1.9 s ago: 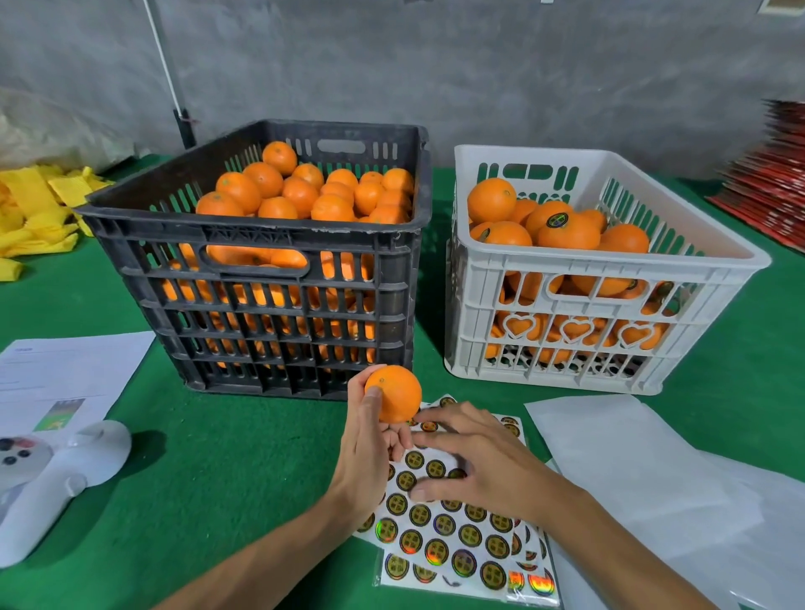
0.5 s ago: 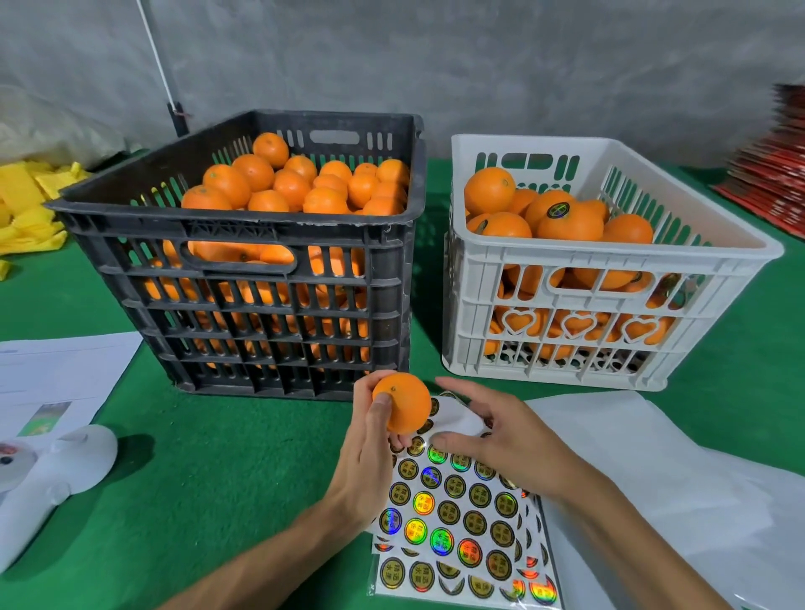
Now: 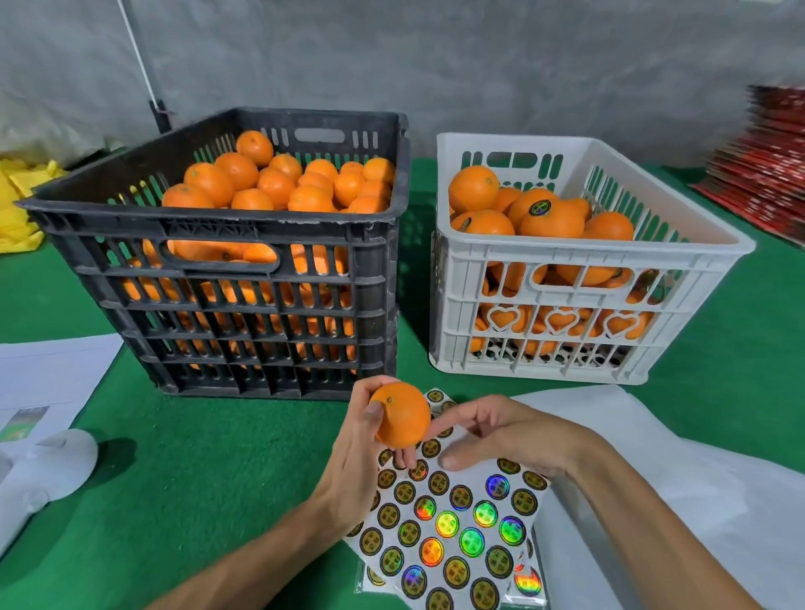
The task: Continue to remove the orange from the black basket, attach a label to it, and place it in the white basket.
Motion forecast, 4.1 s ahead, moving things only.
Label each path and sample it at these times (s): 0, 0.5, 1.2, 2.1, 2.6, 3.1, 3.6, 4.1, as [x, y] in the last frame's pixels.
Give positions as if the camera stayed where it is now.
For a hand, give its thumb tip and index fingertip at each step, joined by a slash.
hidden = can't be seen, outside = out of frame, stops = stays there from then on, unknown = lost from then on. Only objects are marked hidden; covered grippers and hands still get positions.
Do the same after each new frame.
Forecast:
orange: [400, 414] [397, 410] [418, 428] [474, 242] [615, 224] stops
orange: hidden hidden hidden hidden hidden hidden [411, 290] [384, 415]
sheet of round holographic stickers: [447, 518] [440, 523] [450, 530] [443, 466] [443, 466] [443, 466] [443, 466] [447, 530]
left hand: [382, 396]/[403, 391] [378, 394]/[398, 388] [401, 410]/[416, 399] [495, 231]/[486, 180] [235, 222]/[208, 228] [248, 216]/[229, 196] [443, 328]/[427, 247] [375, 399]/[391, 381]
right hand: [443, 462]/[421, 434] [429, 456]/[419, 441] [441, 407]/[449, 426] [477, 263]/[530, 197] [496, 178]/[518, 138] [463, 208]/[458, 184] [447, 324]/[448, 276] [440, 479]/[436, 417]

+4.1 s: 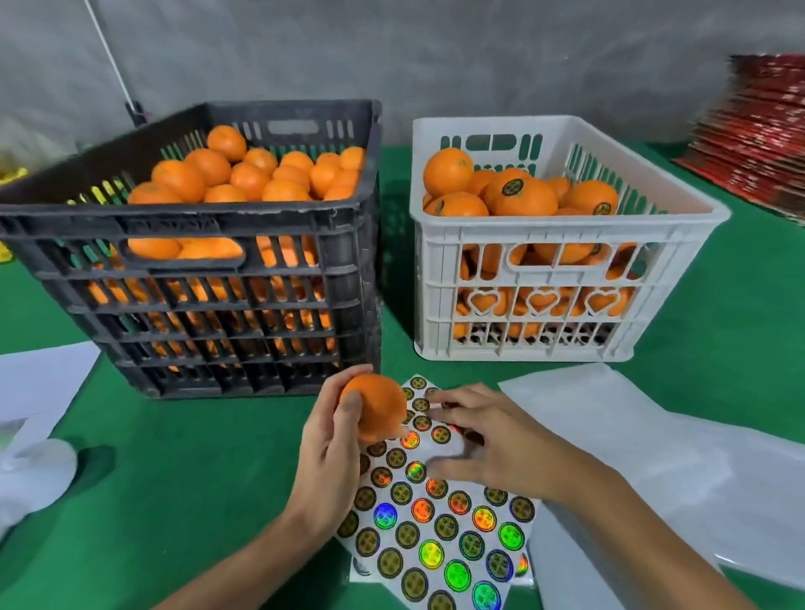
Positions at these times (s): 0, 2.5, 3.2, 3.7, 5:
orange: [374, 406] [571, 178] stops
orange: hidden hidden [385, 358] [366, 406] [369, 409]
sheet of round holographic stickers: [434, 516] [422, 429] [422, 429] [428, 487] [429, 514]
left hand: [353, 390]/[371, 371] [299, 214]/[256, 214] [396, 362]/[386, 320] [350, 380]/[371, 380] [356, 386]/[370, 384]
right hand: [425, 466]/[421, 405] [526, 178]/[526, 169] [383, 394]/[402, 319] [402, 451]/[387, 415] [396, 431]/[393, 423]

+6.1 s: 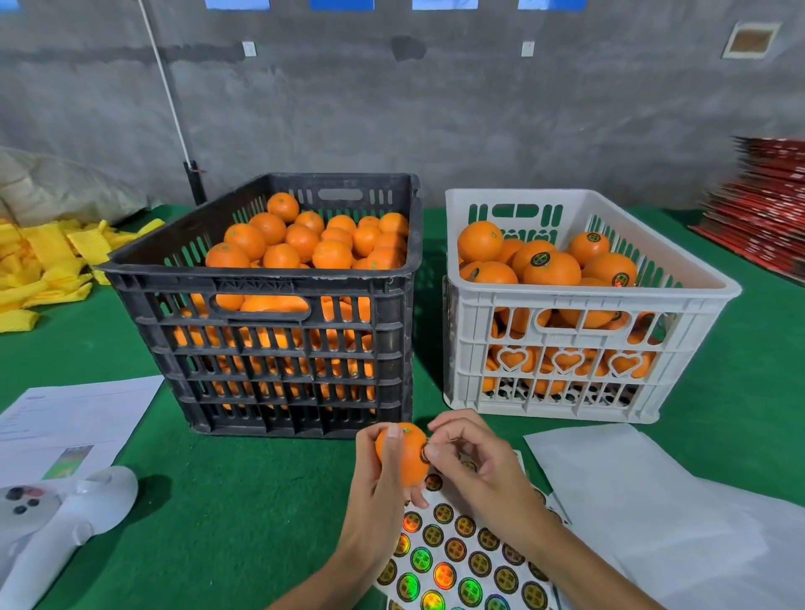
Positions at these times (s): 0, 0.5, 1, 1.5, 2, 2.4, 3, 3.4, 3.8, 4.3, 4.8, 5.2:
orange: [404, 454] [446, 380] [522, 233] [505, 241] stops
orange: hidden hidden hidden hidden [406, 195] [422, 404] [410, 438] [409, 459] [398, 460] [399, 461] [401, 449] [511, 243]
sheet of round holographic stickers: [459, 553] [459, 553] [459, 553] [459, 553] [459, 553] [459, 553] [452, 530] [456, 537] [456, 541] [452, 539] [487, 525] [487, 525]
left hand: [394, 428]/[406, 434] [503, 384]/[463, 352] [505, 164]/[488, 159] [312, 270]/[295, 265] [424, 226]/[416, 166] [445, 435]/[426, 375] [423, 454]/[409, 401] [409, 447]/[417, 426] [390, 437]/[404, 434] [384, 435]/[406, 437] [391, 418]/[410, 414] [505, 233]/[512, 216]
right hand: [429, 449]/[429, 451] [492, 362]/[468, 362] [572, 224]/[592, 193] [449, 249]/[451, 225] [440, 240]/[445, 192] [456, 397]/[440, 390] [429, 490]/[418, 468] [433, 474]/[427, 463] [427, 486]/[421, 464] [434, 459]/[440, 473] [407, 468]/[405, 419] [497, 276]/[530, 223]

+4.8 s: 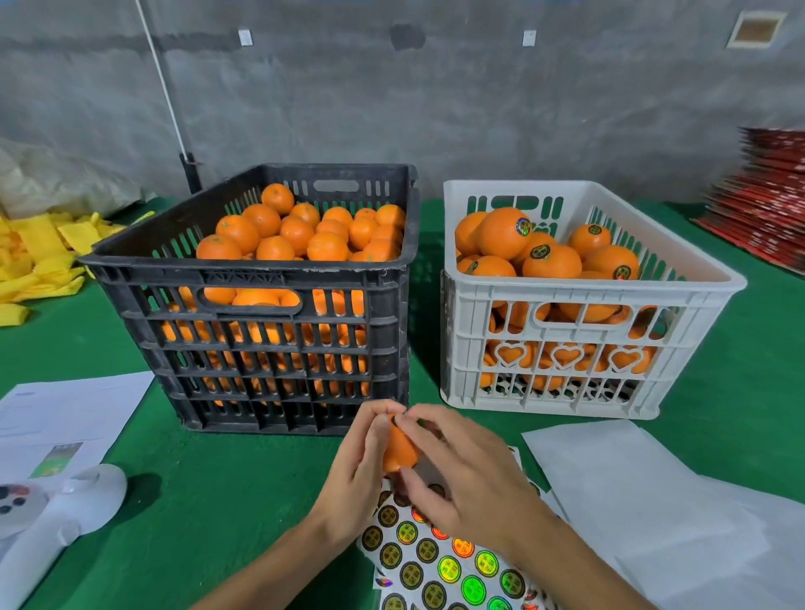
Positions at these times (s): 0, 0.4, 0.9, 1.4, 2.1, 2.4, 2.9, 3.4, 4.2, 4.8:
orange: [396, 447] [510, 234] [566, 202] hidden hidden hidden hidden hidden hidden hidden
orange: hidden hidden hidden [330, 254] [424, 339] [409, 432] [411, 438] [412, 436] [415, 424] [575, 179]
sheet of round holographic stickers: [447, 553] [447, 553] [447, 553] [447, 553] [447, 553] [459, 525] [451, 507] [457, 511] [507, 583] [507, 583]
left hand: [386, 415]/[406, 411] [503, 224]/[511, 206] [362, 236]/[366, 211] [336, 255]/[353, 240] [463, 366]/[423, 289] [424, 441]/[407, 399] [416, 432]/[407, 402] [421, 431]/[411, 403] [432, 424]/[415, 387] [500, 187]/[513, 133]
right hand: [402, 467]/[400, 416] [495, 268]/[530, 214] [525, 210]/[541, 189] [523, 216]/[544, 197] [452, 355]/[453, 302] [460, 443]/[452, 441] [429, 455]/[430, 448] [447, 430]/[444, 438] [440, 409]/[434, 415] [601, 171]/[610, 158]

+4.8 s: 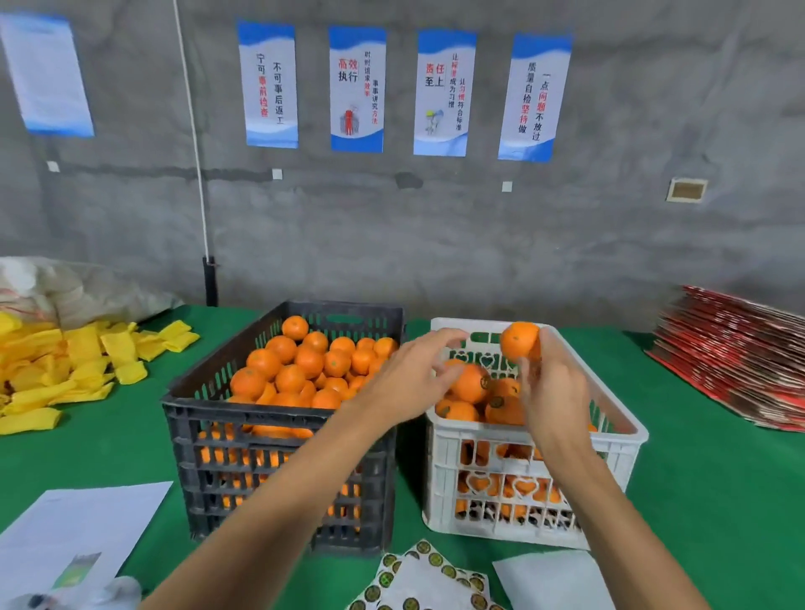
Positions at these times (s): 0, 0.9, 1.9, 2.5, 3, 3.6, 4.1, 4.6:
orange: [522, 342] [543, 380] stops
orange: hidden [337, 358] [372, 552] [375, 556] [372, 554] [378, 557] [431, 448] [510, 364]
sheet of round holographic stickers: [425, 591] [425, 591] outside outside outside outside outside outside
left hand: [460, 365]/[468, 330] [351, 364]/[342, 339] [386, 552]/[372, 530] [384, 556]/[373, 536] [381, 552]/[373, 532] [384, 555]/[376, 536] [444, 464]/[422, 413] [398, 360]/[395, 341]
right hand: [526, 357]/[533, 347] [486, 388]/[491, 368] outside/[401, 578] outside/[405, 579] outside/[408, 598] [423, 573]/[418, 586] [459, 455]/[446, 439] [517, 356]/[514, 351]

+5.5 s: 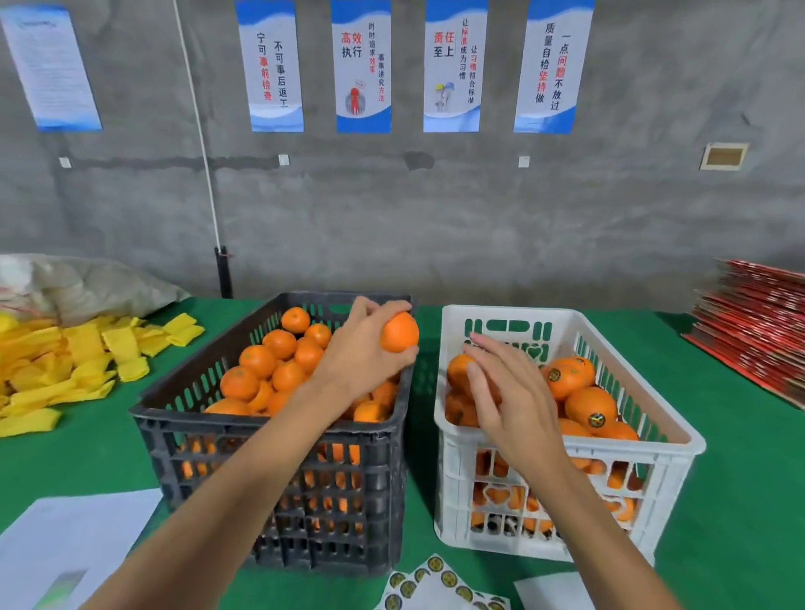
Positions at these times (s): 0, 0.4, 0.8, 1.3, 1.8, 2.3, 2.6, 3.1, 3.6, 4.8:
orange: [398, 331] [437, 526] [397, 604] [385, 604] [420, 584] [498, 398] [536, 344] hidden hidden [514, 382]
orange: hidden hidden hidden hidden hidden hidden hidden hidden [379, 345] [418, 586]
sheet of round holographic stickers: [434, 597] [434, 597] outside outside outside outside outside outside outside outside
left hand: [413, 350]/[408, 305] [454, 562]/[440, 486] [411, 601]/[398, 583] [385, 595]/[391, 593] [426, 575]/[423, 558] [500, 384]/[478, 366] [445, 319]/[444, 316] [385, 434]/[382, 434] [395, 335]/[377, 317] [441, 582]/[416, 551]
right hand: [474, 367]/[468, 345] [446, 526]/[442, 482] outside outside [451, 556]/[444, 556] [484, 444]/[526, 383] [529, 350]/[559, 327] [520, 346]/[518, 345] [467, 356]/[466, 331] outside

